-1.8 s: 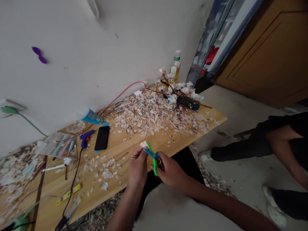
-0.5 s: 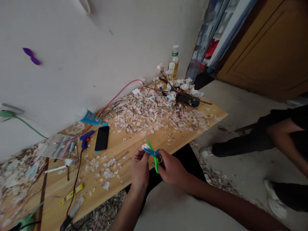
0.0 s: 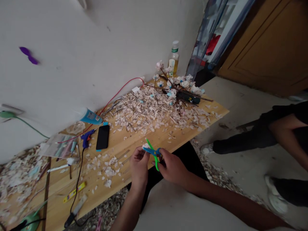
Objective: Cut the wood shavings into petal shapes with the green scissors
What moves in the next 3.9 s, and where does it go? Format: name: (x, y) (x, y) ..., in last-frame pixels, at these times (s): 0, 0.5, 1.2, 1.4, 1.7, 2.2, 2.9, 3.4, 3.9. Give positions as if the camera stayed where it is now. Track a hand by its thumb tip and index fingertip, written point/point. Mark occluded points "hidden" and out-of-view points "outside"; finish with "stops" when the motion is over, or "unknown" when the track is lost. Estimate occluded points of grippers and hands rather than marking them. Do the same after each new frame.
right hand: (158, 162)/(159, 160) (158, 162)/(157, 159) (158, 160)/(158, 157) (160, 160)/(159, 158) stops

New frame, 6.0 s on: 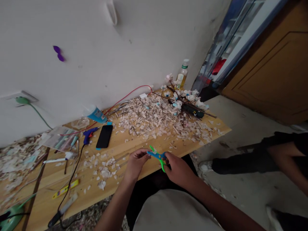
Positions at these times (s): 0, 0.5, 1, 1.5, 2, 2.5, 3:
right hand: (165, 165)/(165, 163) (165, 165)/(165, 164) (163, 167)/(164, 166) stops

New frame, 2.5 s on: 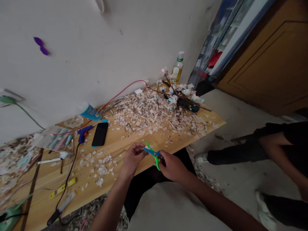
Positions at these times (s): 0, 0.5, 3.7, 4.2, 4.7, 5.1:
green and blue scissors: (154, 154) (155, 154) hidden (155, 154) (148, 160) (148, 157)
pale wood shaving: hidden hidden (149, 134) (151, 147) (146, 154) (144, 155)
left hand: (149, 152)/(145, 147) (148, 151)/(146, 149) (151, 137)/(153, 134) (152, 147)/(150, 143) (149, 154)/(147, 152) (148, 154)/(147, 153)

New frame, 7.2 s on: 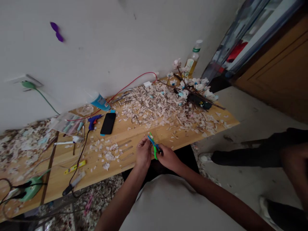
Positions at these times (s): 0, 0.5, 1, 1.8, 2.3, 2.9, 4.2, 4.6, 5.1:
pale wood shaving: (150, 137) (149, 139) (150, 140) (150, 142) (148, 142) stops
left hand: (150, 139)/(149, 139) (150, 140)/(148, 140) (152, 142)/(150, 140) (152, 144)/(151, 142) (151, 144)/(151, 143) stops

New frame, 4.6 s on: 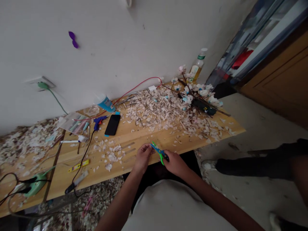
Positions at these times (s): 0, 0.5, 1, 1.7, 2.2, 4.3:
pale wood shaving: (152, 146) (152, 146) (153, 146) (154, 148) (154, 146) (158, 146)
left hand: (153, 146)/(153, 147) (154, 147)/(154, 147) (155, 147)/(154, 147) (156, 150)/(157, 150) (156, 149)/(158, 149) (159, 145)/(158, 146)

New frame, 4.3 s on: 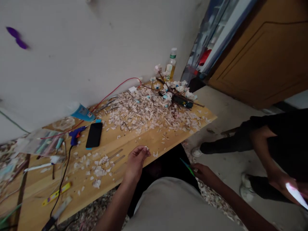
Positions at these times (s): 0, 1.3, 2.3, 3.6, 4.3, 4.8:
green and blue scissors: hidden (153, 160) (154, 160) (157, 161) (165, 155) (154, 177)
pale wood shaving: (147, 149) (143, 156) (143, 156) (147, 156) (106, 170) hidden
left hand: (148, 149)/(147, 149) (148, 157)/(147, 157) (149, 159)/(150, 159) (150, 158)/(148, 156) (109, 169)/(109, 168) (118, 178)/(114, 168)

